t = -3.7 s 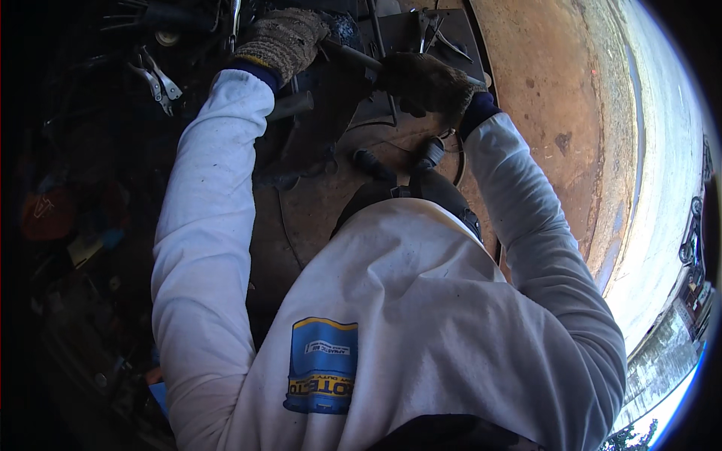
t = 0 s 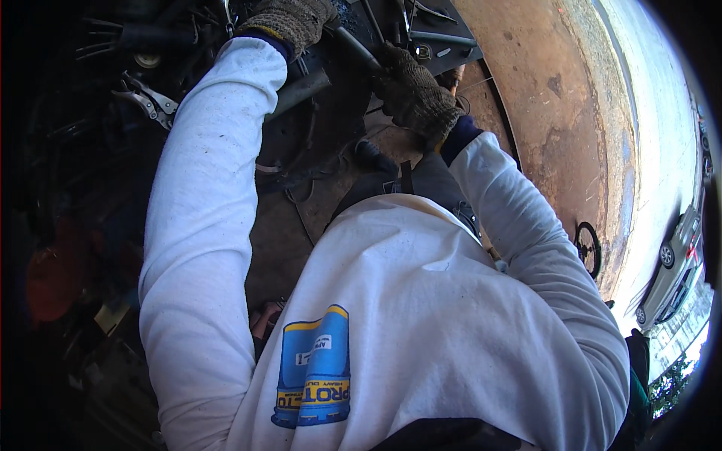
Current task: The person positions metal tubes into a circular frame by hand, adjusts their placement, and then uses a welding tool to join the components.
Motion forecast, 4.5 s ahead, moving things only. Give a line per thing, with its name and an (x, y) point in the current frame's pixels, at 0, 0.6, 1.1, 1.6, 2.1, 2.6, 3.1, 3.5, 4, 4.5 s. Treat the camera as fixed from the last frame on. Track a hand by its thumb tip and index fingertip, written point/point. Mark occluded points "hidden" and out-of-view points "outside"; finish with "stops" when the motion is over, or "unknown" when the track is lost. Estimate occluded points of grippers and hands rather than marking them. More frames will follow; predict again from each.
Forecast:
short straight metal pipe: (360, 51) (360, 52) (361, 49) (367, 50) (360, 59) (355, 62) (358, 61) (355, 65) (372, 53) (470, 79)
left hand: (329, 16)/(324, 13) (314, 16)/(326, 9) (320, 29)/(328, 17) (320, 32)/(330, 22) (324, 28)/(329, 20) (325, 27)/(328, 21) unknown
right hand: (372, 77)/(373, 54) (369, 80)/(370, 56) (374, 74)/(375, 53) (379, 80)/(379, 54) (366, 89)/(369, 60) (355, 90)/(362, 75) (353, 89)/(360, 74) (350, 91)/(362, 79) (391, 82)/(391, 59) (482, 103)/(476, 89)

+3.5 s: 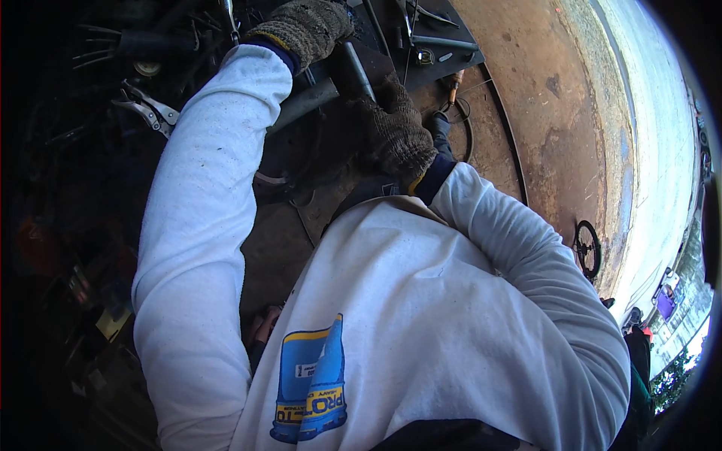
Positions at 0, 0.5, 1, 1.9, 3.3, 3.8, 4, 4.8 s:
short straight metal pipe: (360, 73) (377, 61) (473, 85) (411, 37) hidden hidden hidden hidden
thin curved metal rod: hidden hidden hidden (350, 0) (269, 93) (392, 94) (399, 111) (384, 32)
right hand: (356, 100)/(367, 88) (396, 91)/(395, 66) (484, 109)/(478, 95) (431, 60)/(419, 42) (385, 56)/(349, 58) (450, 44)/(425, 53) (437, 57)/(409, 66) (418, 61)/(398, 48)

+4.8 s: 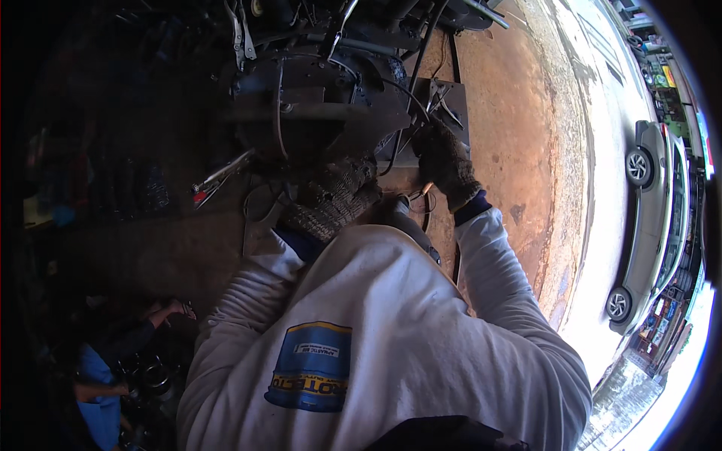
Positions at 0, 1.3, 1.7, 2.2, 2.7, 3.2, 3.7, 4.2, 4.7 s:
thin curved metal rod: (413, 99) hidden hidden hidden hidden hidden hidden (375, 89) (380, 87)
left hand: (369, 188)/(367, 167) (336, 172)/(329, 161) (338, 172)/(330, 161) (344, 174)/(337, 161) (343, 172)/(338, 159) (344, 175)/(336, 161) (340, 175)/(337, 160) (341, 175)/(340, 164) (342, 177)/(338, 166)
right hand: (424, 129)/(415, 115) (390, 92)/(379, 89) (384, 93)/(375, 91) (374, 93)/(375, 74) (377, 99)/(379, 79) (380, 102)/(379, 80) (388, 115)/(385, 95) (394, 124)/(386, 120) (385, 112)/(376, 116)

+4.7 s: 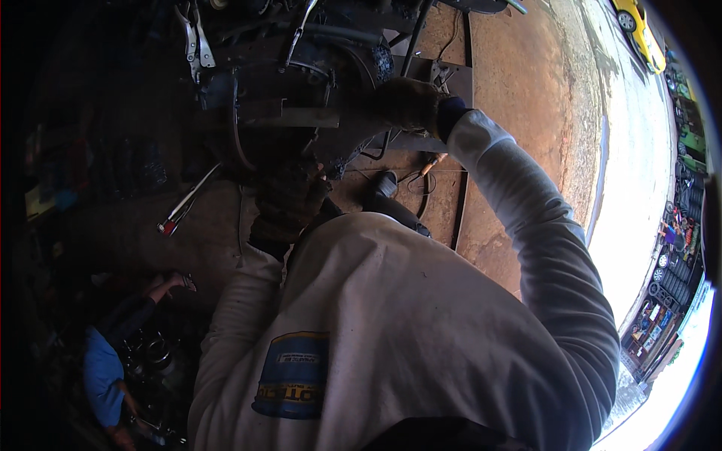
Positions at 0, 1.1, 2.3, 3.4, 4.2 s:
left hand: (322, 180)/(319, 169) (325, 186)/(325, 172) (313, 194)/(306, 174) (325, 198)/(314, 173) (323, 192)/(312, 167)
right hand: (375, 107)/(365, 109) (374, 115)/(369, 113) (379, 109)/(362, 96) (358, 106)/(343, 98) (358, 100)/(337, 81)

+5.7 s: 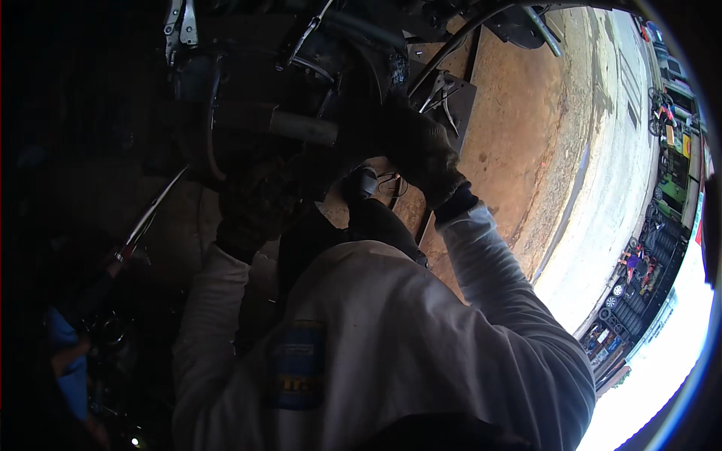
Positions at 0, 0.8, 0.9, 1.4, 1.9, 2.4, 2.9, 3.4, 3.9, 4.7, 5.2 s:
thin curved metal rod: (373, 81) (379, 72) (376, 73) (378, 74) (409, 64) (240, 141) (256, 160) hidden hidden hidden hidden
black welding electrode holder: hidden hidden hidden hidden hidden hidden outside (498, 220) (385, 258) (337, 246) (339, 243)
left hand: (303, 197)/(291, 176) (301, 192)/(294, 165) (298, 190)/(292, 164) (300, 189)/(295, 162) (308, 196)/(303, 170) (286, 178)/(288, 161) (268, 208)/(266, 190) (264, 207)/(267, 187) (261, 204)/(261, 189) (260, 219)/(267, 204) (261, 215)/(268, 199)
right hand: (384, 136)/(384, 105) (386, 114)/(391, 93) (381, 112)/(385, 92) (378, 110)/(377, 96) (381, 143)/(394, 114) (438, 74)/(474, 31) outside (458, 228)/(484, 203) (363, 274)/(409, 241) (322, 277)/(371, 247) (317, 269)/(366, 238)

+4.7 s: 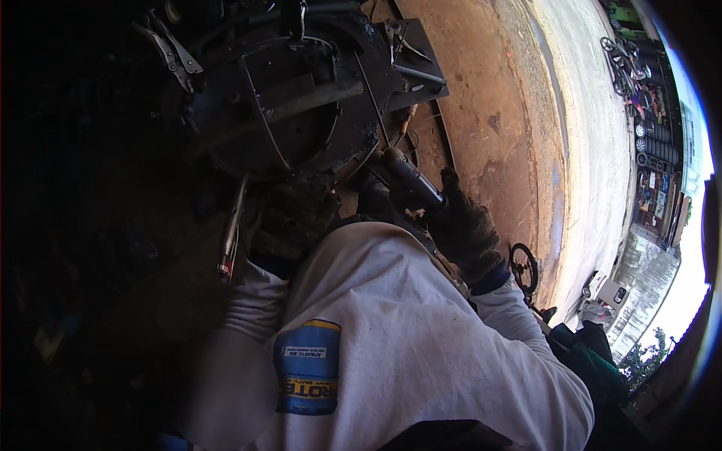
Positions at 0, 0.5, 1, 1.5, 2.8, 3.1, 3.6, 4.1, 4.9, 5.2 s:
black welding electrode holder: (411, 180) (412, 175) (402, 172) (389, 167) (391, 161) (387, 163) (385, 161) (384, 160) (389, 167) (390, 162)
right hand: (413, 216)/(438, 162) (406, 209)/(430, 158) (408, 212)/(430, 165) (420, 215)/(432, 180) (419, 210)/(433, 168) (418, 211)/(428, 171) (418, 210)/(431, 172) (417, 211)/(432, 169) (419, 216)/(436, 174) (421, 212)/(434, 174)

